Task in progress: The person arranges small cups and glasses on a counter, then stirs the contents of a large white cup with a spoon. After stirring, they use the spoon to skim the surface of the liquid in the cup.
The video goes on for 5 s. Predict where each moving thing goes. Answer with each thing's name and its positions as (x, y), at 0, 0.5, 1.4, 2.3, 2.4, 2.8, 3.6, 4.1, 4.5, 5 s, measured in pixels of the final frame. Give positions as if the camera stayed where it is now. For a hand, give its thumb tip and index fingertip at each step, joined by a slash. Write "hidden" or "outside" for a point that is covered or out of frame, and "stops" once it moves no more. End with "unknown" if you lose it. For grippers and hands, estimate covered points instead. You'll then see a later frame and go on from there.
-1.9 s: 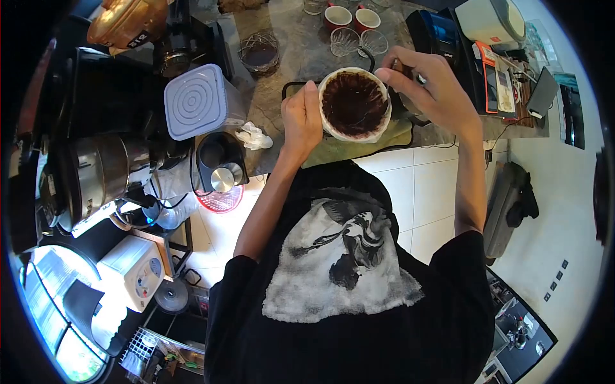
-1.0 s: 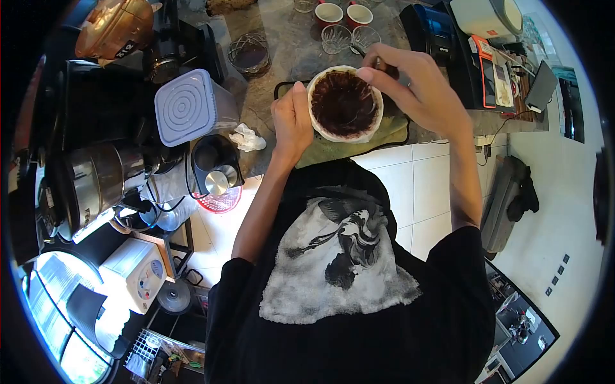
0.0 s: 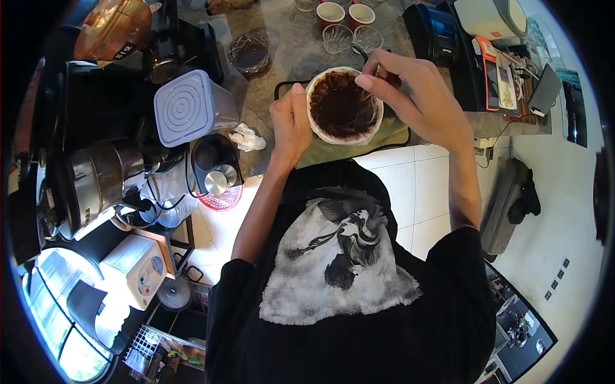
metal spoon: (372, 94) (360, 102) (328, 117) (344, 111) (346, 110) (353, 101) (352, 102) (362, 112) (342, 120) (341, 124)
left hand: (298, 85)/(304, 106) (299, 87)/(303, 110) (268, 103)/(281, 124) (276, 98)/(297, 115) (279, 97)/(299, 116) (280, 97)/(298, 116) (285, 96)/(303, 116) (287, 95)/(306, 114) (283, 97)/(299, 120) (278, 100)/(297, 121)
right hand: (362, 82)/(373, 76) (354, 94)/(361, 87) (317, 111)/(325, 100) (331, 99)/(338, 95) (336, 99)/(337, 92) (346, 89)/(349, 86) (346, 95)/(347, 89) (359, 109)/(357, 97) (339, 121)/(340, 108) (339, 124)/(339, 109)

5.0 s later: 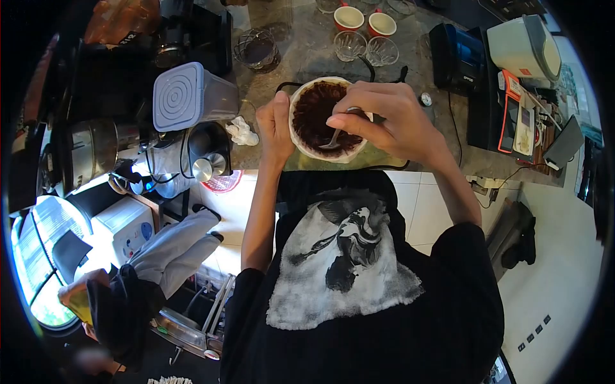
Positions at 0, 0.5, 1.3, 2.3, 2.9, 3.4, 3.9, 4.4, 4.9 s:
metal spoon: (337, 131) (323, 120) (313, 123) (300, 133) (302, 122) (301, 127) (308, 127) stops
left hand: (281, 93)/(298, 117) (267, 99)/(284, 121) (263, 100)/(283, 120) (255, 102)/(276, 122) (255, 101)/(273, 123) (256, 101)/(276, 122) (258, 101)/(279, 119) stops
right hand: (335, 130)/(339, 114) (318, 119)/(323, 105) (308, 120)/(313, 109) (301, 127)/(305, 118) (299, 120)/(308, 112) (304, 122)/(309, 113) (311, 126)/(318, 119) (313, 118)/(320, 111) (310, 121)/(319, 115)

